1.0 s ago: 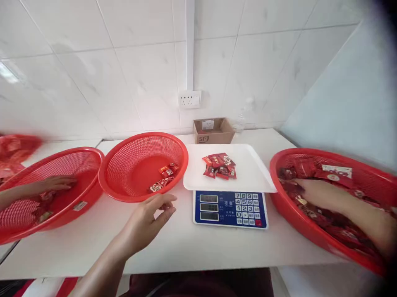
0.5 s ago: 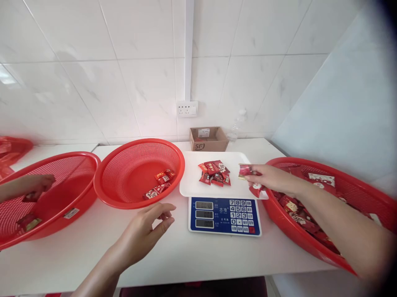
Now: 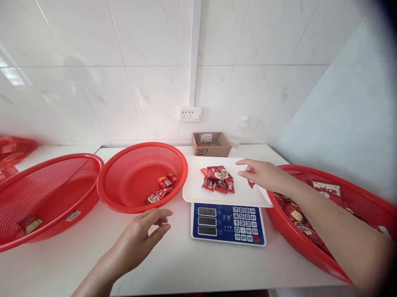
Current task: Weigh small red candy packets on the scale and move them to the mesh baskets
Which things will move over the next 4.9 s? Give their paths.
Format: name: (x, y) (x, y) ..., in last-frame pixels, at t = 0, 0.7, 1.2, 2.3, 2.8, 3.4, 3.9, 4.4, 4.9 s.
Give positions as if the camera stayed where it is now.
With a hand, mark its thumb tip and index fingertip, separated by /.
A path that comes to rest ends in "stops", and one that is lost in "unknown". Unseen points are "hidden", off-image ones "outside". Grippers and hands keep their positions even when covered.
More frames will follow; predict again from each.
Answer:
red mesh basket: (143, 177) (144, 181) hidden (106, 258) outside stops
red mesh basket: (47, 198) (47, 198) (47, 198) (47, 198) (139, 159) (141, 171) (143, 174) stops
bunch of small red candy packets: (218, 179) (218, 179) (218, 179) (218, 179) (218, 179) (218, 179) (218, 180) (218, 177) (214, 172)
left hand: (165, 223)/(171, 216) (164, 209)/(165, 191) unknown
right hand: (240, 172)/(236, 166) (288, 220)/(286, 207) (290, 223)/(286, 208) (285, 224)/(282, 206) unknown

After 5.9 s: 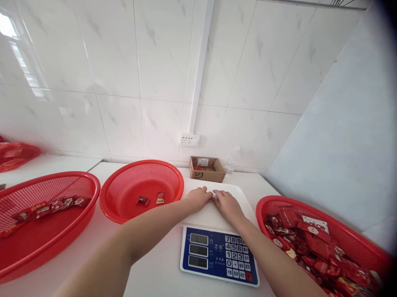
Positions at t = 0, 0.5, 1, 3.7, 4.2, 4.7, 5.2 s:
bunch of small red candy packets: (212, 196) (225, 197) (202, 185) (147, 202) stops
left hand: (211, 201)/(210, 197) (190, 178)/(185, 180) (173, 221)/(175, 203) (206, 231)/(213, 225) (205, 235)/(212, 227) (203, 242)/(210, 232) (204, 268)/(213, 253)
right hand: (213, 197)/(211, 193) (225, 183)/(226, 190) (202, 169)/(199, 177) (268, 236)/(265, 216) unknown

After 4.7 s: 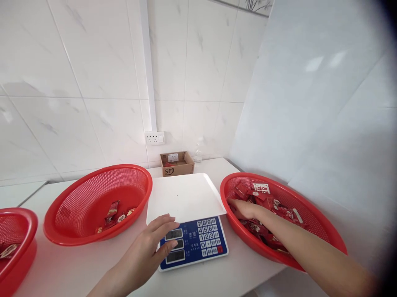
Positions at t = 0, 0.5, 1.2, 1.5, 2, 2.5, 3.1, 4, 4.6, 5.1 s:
red candy packet with white logo: hidden hidden (198, 196) (198, 196) (190, 199) (180, 190) (172, 204) (183, 202) stops
small dark red candy packet: hidden hidden (185, 195) (185, 195) (190, 199) (176, 195) (176, 195) (178, 199) (178, 194) (178, 193)
red candy packet with white logo: hidden (235, 182) (200, 193) (204, 196) (199, 195) (203, 188) (190, 185) (192, 197) (191, 198) (190, 199)
left hand: (172, 239)/(179, 227) (173, 265)/(181, 247) (148, 294)/(159, 267) (150, 279)/(159, 253) (188, 210)/(192, 197) (179, 195)/(182, 189) (171, 201)/(173, 193) (183, 208)/(183, 200) (186, 206)/(178, 202) (184, 210)/(182, 190)

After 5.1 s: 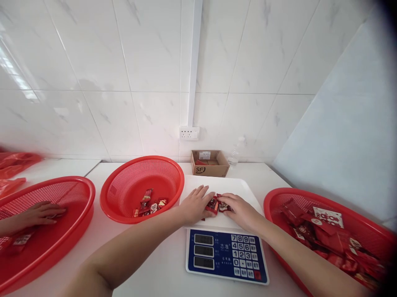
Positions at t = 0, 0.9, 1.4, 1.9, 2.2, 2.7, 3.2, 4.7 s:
red candy packet with white logo: (212, 206) (202, 207) (202, 207) (202, 207) (202, 207) (202, 207) (202, 207) (210, 211)
red and yellow candy packet: hidden hidden hidden (327, 228) (319, 226) (240, 183) (200, 186) (209, 192)
left hand: (217, 216)/(215, 194) (186, 213)/(184, 197) (190, 229)/(188, 215) (189, 229)/(186, 217) (188, 230)/(186, 219) (187, 233)/(191, 225) (179, 231)/(184, 223) (220, 218)/(221, 203)
right hand: (226, 210)/(215, 200) (304, 227)/(293, 217) unknown

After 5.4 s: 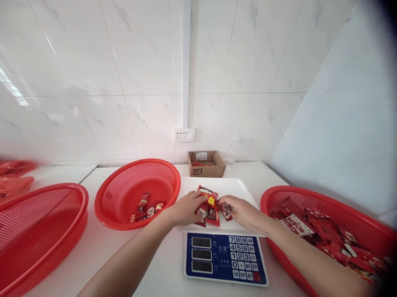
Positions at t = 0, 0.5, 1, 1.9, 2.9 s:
left hand: (203, 222)/(210, 198) (201, 221)/(209, 208) (185, 233)/(190, 220) (190, 239)/(194, 222) (186, 238)/(191, 222)
right hand: (231, 212)/(217, 207) (246, 207)/(233, 199) unknown

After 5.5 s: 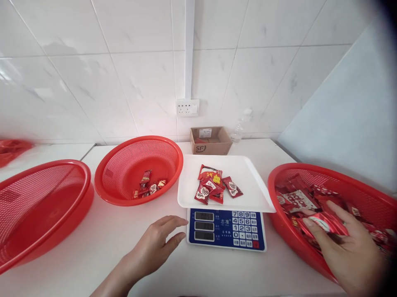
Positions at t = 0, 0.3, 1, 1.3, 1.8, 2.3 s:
left hand: (182, 233)/(189, 224) (184, 234)/(191, 225) (210, 196)/(219, 184) (211, 192)/(216, 189) (207, 189)/(219, 186) (205, 177)/(209, 167)

